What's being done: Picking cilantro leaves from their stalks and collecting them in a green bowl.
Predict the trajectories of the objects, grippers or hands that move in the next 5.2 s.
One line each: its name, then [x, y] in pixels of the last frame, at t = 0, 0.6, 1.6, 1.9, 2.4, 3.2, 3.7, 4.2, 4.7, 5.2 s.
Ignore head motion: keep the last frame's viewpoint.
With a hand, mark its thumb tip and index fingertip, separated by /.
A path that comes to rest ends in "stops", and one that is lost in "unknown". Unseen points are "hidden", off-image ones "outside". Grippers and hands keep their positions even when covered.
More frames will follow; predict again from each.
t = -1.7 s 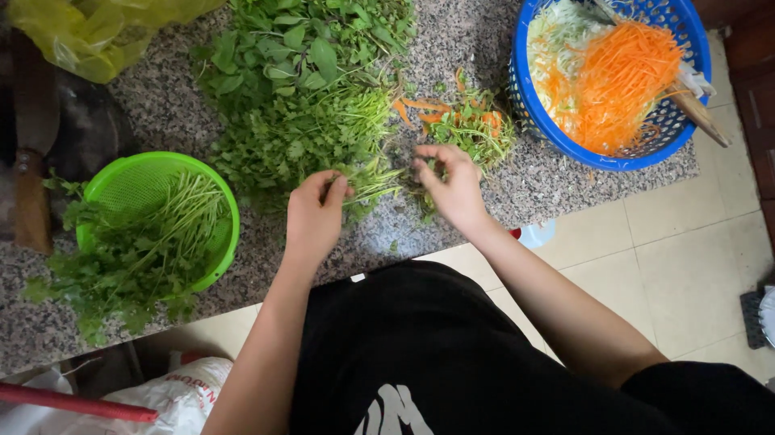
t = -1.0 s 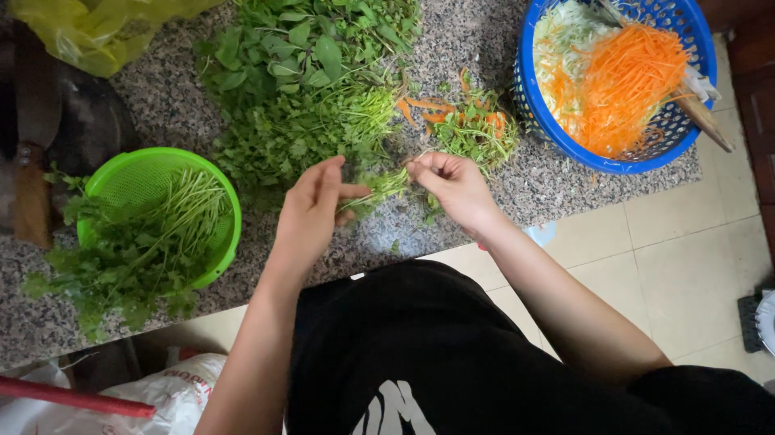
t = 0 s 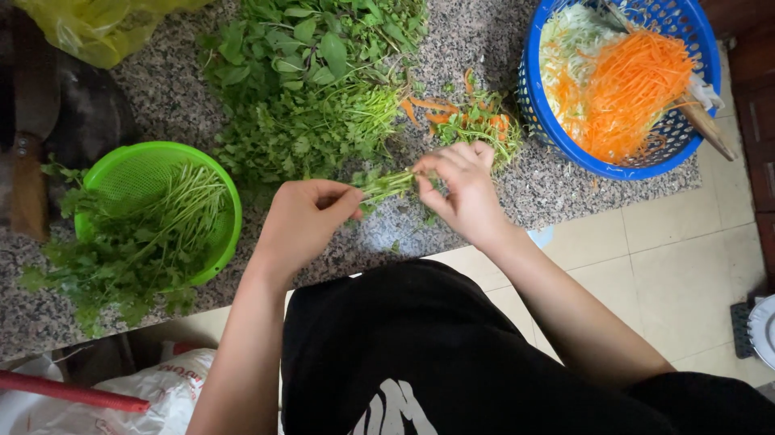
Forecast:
cilantro sprig: [380, 186] [343, 183] hidden hidden hidden hidden hidden hidden hidden hidden
cilantro sprig: hidden hidden hidden hidden hidden [380, 179] [367, 168] [374, 176] [378, 177] [322, 175]
left hand: [358, 200]/[360, 204] [340, 171]/[355, 179] [176, 219]/[152, 206] [343, 191]/[351, 170] [394, 179]/[394, 164] [375, 187]/[378, 187] [343, 178]/[347, 176] [350, 184]/[355, 180] [367, 184]/[370, 183] [314, 183]/[317, 184]
right hand: [418, 174]/[412, 170] [484, 135]/[482, 143] [478, 146]/[471, 141] [463, 145]/[460, 135] [522, 135]/[518, 126] [392, 187]/[386, 173] [428, 183]/[423, 164] [412, 166]/[412, 152] [412, 170]/[408, 169] [486, 124]/[484, 118]

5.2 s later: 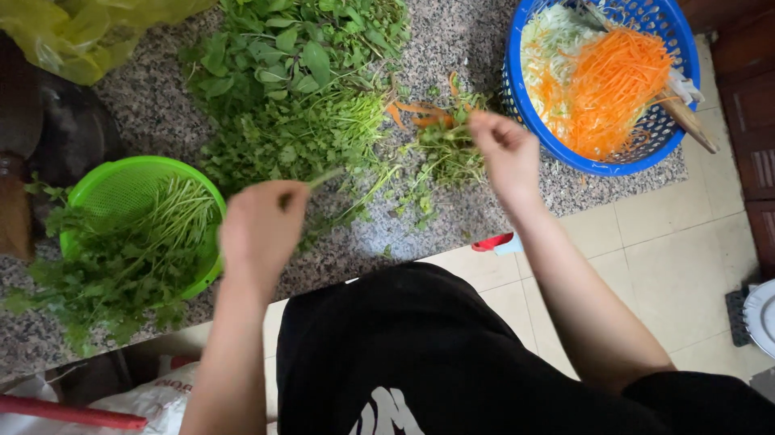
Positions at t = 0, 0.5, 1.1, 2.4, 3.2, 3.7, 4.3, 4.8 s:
cilantro sprig: [357, 208] [357, 208] [366, 196] [372, 198] [368, 184] [368, 183] [374, 183] [366, 177]
left hand: [300, 194]/[303, 195] [173, 212]/[145, 198] [366, 201]/[360, 199] [366, 204]/[367, 209] [353, 190]/[356, 198] [355, 192]/[356, 197] [361, 194]/[361, 200] [354, 190]/[359, 202]
right hand: [469, 129]/[467, 123] [408, 173]/[405, 169] [416, 176]/[412, 172] [396, 188]/[393, 185] [401, 176]/[402, 170] [403, 181]/[398, 174] [409, 171]/[404, 169] [470, 139]/[479, 128]

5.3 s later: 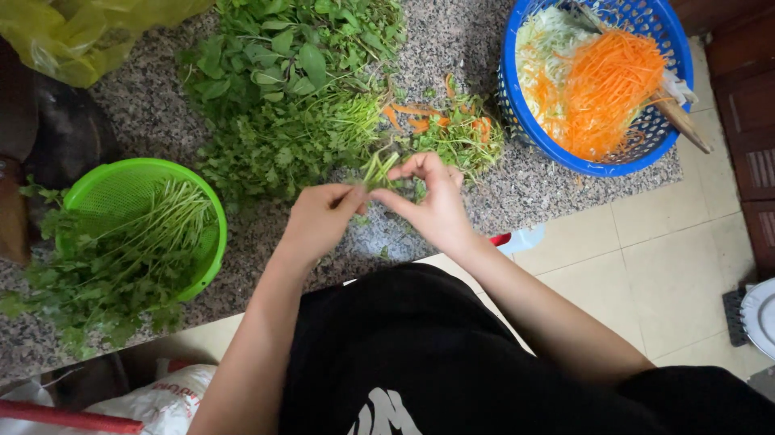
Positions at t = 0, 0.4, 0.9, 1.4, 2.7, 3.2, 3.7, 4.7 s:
large cilantro bunch: [289, 145] [289, 145] [289, 145] [289, 145] [289, 145] [289, 145] [289, 145] [347, 167]
cilantro sprig: [373, 175] [374, 188] [377, 194] [381, 192] [163, 220] hidden hidden hidden
pile of stem scraps and carrot peels: [458, 139] [458, 139] [458, 139] [458, 139] [458, 139] [458, 139] [476, 118] [469, 123]
left hand: [360, 195]/[366, 209] [362, 201]/[366, 209] [367, 199]/[365, 208] [371, 202]/[367, 203] [157, 223]/[155, 223] [211, 219]/[175, 187] [311, 208]/[305, 183] [332, 166]/[331, 138]
right hand: [378, 193]/[399, 174] [424, 144]/[430, 149] [395, 182]/[395, 171] [411, 168]/[404, 171] [418, 190]/[413, 176] [386, 186]/[373, 169] [436, 136]/[436, 121] [453, 156]/[448, 148]

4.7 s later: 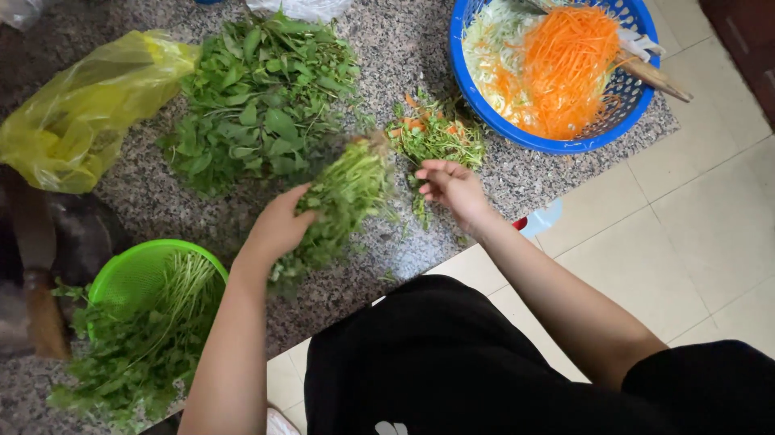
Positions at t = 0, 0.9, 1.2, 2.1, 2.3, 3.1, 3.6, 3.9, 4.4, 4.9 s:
large cilantro bunch: [329, 208] [319, 204] [309, 213] stops
cilantro sprig: hidden hidden hidden [380, 203] [368, 212] [390, 195] [420, 189] [400, 197] [156, 309] hidden
left hand: [312, 213]/[307, 186] [334, 207]/[329, 191] [337, 210]/[342, 194] [328, 224]/[336, 215] [355, 236]/[367, 229] [381, 204]/[387, 203] [416, 196]/[415, 195] [397, 205]/[394, 205] [155, 312]/[146, 315] [230, 284]/[207, 267]
right hand: [429, 172]/[423, 164] [390, 162]/[382, 151] [372, 157]/[372, 150] [425, 163]/[422, 164] [419, 165]/[415, 166] [435, 177]/[429, 167] [459, 162]/[451, 173] [480, 159]/[474, 167] [442, 189]/[436, 176] [362, 176]/[369, 167]

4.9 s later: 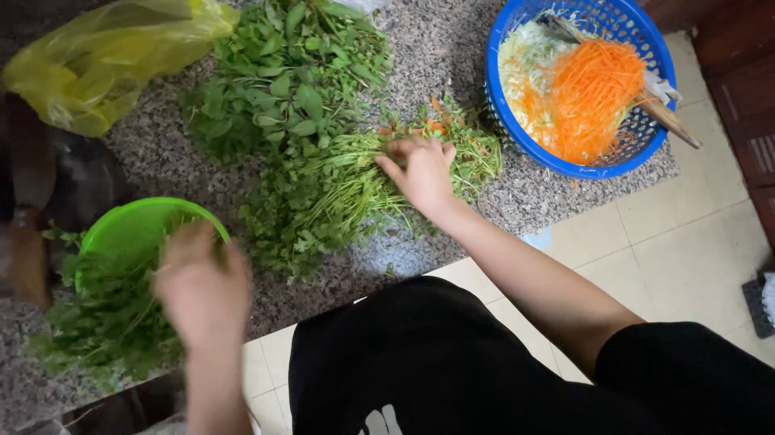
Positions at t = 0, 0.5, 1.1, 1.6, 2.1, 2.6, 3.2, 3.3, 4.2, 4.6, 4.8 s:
cilantro sprig: hidden [365, 157] [402, 171] [408, 172] [411, 167] [392, 217] [395, 227] [394, 224] [374, 234] [327, 243] [172, 244]
left hand: [231, 247]/[209, 226] [378, 217]/[387, 198] [359, 190]/[366, 159] [401, 193]/[386, 168] [395, 197]/[404, 195] [395, 204]/[407, 208] [391, 217]/[399, 232] [389, 219]/[397, 235] [371, 235]/[378, 249] [317, 245]/[323, 241] [181, 258]/[183, 254]
right hand: [378, 162]/[385, 155] [400, 170]/[398, 172] [425, 190]/[412, 192] [433, 188]/[420, 195] [449, 168]/[434, 172] [435, 174]/[436, 133] [405, 202]/[398, 205] [402, 208]/[398, 208] [390, 221]/[383, 220] [433, 174]/[426, 177] [444, 163]/[464, 128]

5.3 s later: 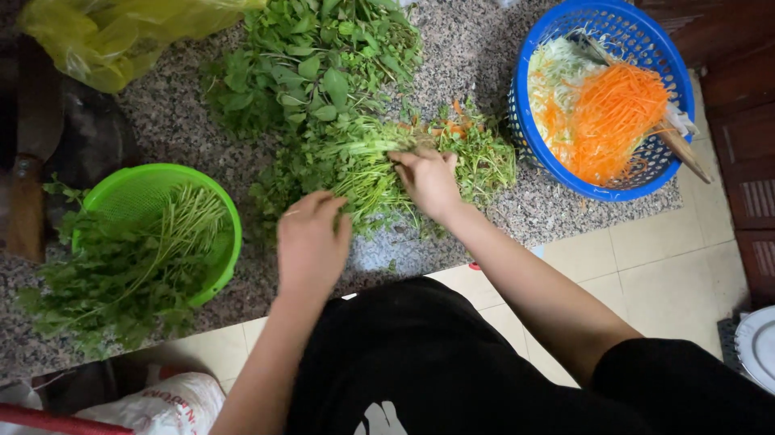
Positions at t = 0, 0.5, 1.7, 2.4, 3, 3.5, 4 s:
cilantro sprig: hidden [386, 204] [388, 173] [401, 183] [382, 214] [387, 211] [354, 246]
left hand: [340, 214]/[340, 204] [341, 231]/[347, 220] [395, 232]/[389, 192] [419, 233]/[436, 235] [385, 207]/[391, 193] [388, 210]/[395, 206] [353, 209]/[367, 218]
right hand: [395, 171]/[388, 163] [407, 206]/[404, 200] [450, 148]/[451, 143] [450, 161]/[445, 158] [422, 184]/[411, 181] [419, 192]/[407, 188] [472, 159]/[464, 165]

